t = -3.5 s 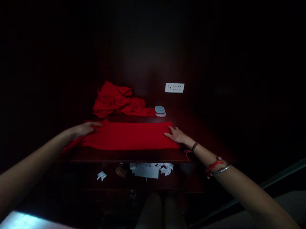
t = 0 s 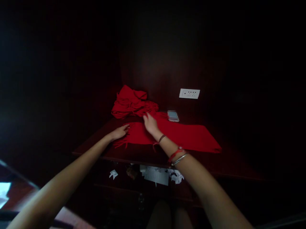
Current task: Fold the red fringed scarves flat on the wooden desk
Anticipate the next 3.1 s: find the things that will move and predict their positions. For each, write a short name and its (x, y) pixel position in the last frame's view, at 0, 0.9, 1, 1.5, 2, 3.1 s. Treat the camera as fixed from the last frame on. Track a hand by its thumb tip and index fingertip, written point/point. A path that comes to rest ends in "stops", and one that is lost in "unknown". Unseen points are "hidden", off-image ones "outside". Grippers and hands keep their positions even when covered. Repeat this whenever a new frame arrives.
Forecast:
folded red fringed scarf: (171, 134) (164, 137) (164, 136) (159, 135) (161, 135) (165, 137)
left hand: (129, 131)/(130, 125) (126, 132)/(127, 125) (128, 128)/(130, 124) (133, 131)/(131, 125) (134, 125)/(136, 122) (162, 110)/(164, 109)
right hand: (139, 122)/(140, 118) (127, 142)/(127, 135) (129, 138)/(131, 130) (166, 128)/(166, 122) (207, 137)/(207, 130) (176, 133)/(181, 116)

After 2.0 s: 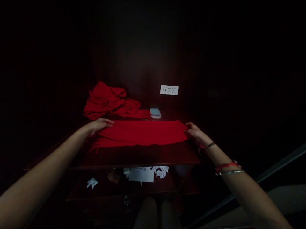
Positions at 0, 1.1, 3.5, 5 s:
folded red fringed scarf: (142, 133) (144, 135) (142, 133) (137, 136)
left hand: (112, 125)/(114, 122) (140, 107)/(141, 105) (86, 130)/(85, 123) (109, 131)/(109, 125)
right hand: (185, 131)/(185, 124) (154, 130)/(160, 112) (118, 133)/(120, 127) (186, 148)/(175, 139)

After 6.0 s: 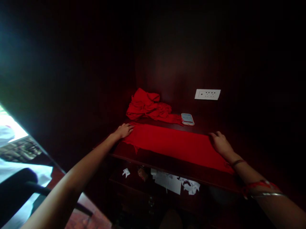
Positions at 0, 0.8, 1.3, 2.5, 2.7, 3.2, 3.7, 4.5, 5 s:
folded red fringed scarf: (168, 142) (171, 143) (173, 144) (174, 145) (173, 145) (173, 144) (172, 143) (175, 144) (156, 139)
left hand: (133, 129)/(135, 126) (124, 125)/(127, 121) (116, 131)/(120, 133) (128, 131)/(132, 132) (133, 132)/(135, 130) (138, 125)/(139, 123) (135, 124)/(135, 123) (144, 118)/(144, 119) (127, 126)/(125, 128)
right hand: (213, 139)/(209, 135) (213, 139)/(210, 138) (214, 140)/(211, 138) (214, 140)/(211, 138) (215, 140)/(211, 138) (215, 140)/(211, 138) (215, 140)/(211, 139) (212, 135)/(212, 132) (192, 136)/(197, 130)

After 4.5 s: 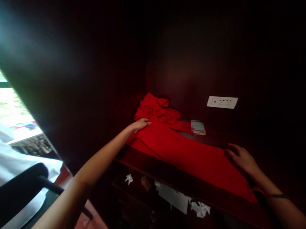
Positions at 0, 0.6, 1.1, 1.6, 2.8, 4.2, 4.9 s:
folded red fringed scarf: (183, 154) (162, 147) (159, 145) (161, 147) (164, 150) (171, 149) (170, 150)
left hand: (152, 123)/(151, 124) (134, 130)/(132, 132) unknown
right hand: (227, 148)/(227, 145) (204, 148)/(209, 141) (207, 174)/(212, 152) (225, 184)/(206, 165) (224, 183)/(207, 171) (226, 158)/(215, 146) (219, 159)/(210, 145)

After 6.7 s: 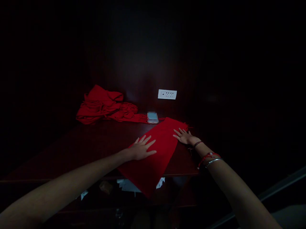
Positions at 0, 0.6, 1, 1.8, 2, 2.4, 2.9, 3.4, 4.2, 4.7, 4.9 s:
folded red fringed scarf: (155, 149) (153, 134) (155, 132) (155, 133) (155, 133) (154, 134) (155, 135) (155, 136) stops
left hand: (155, 151)/(154, 140) (120, 132)/(122, 128) (114, 147)/(120, 137) (117, 144)/(123, 141) (116, 144)/(124, 144) (120, 145)/(125, 143) (115, 143)/(124, 139) (113, 144)/(121, 144) (113, 144)/(115, 146) (112, 147)/(118, 148) (107, 149)/(118, 147)
right hand: (173, 136)/(174, 130) (163, 142)/(160, 133) (146, 143)/(143, 136) (152, 141)/(146, 138) (152, 141)/(147, 137) (155, 143)/(150, 139) (158, 142)/(151, 139) (160, 146)/(153, 143) (159, 147)/(156, 146) (160, 149)/(157, 148) (163, 150)/(158, 148)

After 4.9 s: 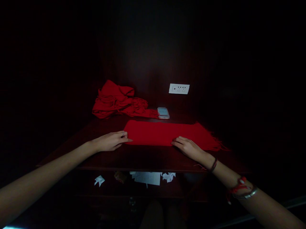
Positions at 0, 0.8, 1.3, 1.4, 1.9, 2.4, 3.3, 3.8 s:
folded red fringed scarf: (168, 134) (162, 134) (160, 134) (160, 134) (160, 135) (161, 134) stops
left hand: (122, 142)/(132, 141) (172, 142)/(175, 136) (172, 149)/(177, 139) (173, 147)/(178, 140) (174, 145)/(174, 144) (172, 147)/(179, 141) (168, 140)/(178, 138) (167, 140)/(174, 139)
right hand: (177, 146)/(171, 144) (201, 146)/(194, 141) (201, 149)/(196, 141) (198, 150)/(194, 141) (196, 141)/(194, 141) (207, 146)/(202, 145) (191, 141)/(186, 138) (197, 142)/(193, 139)

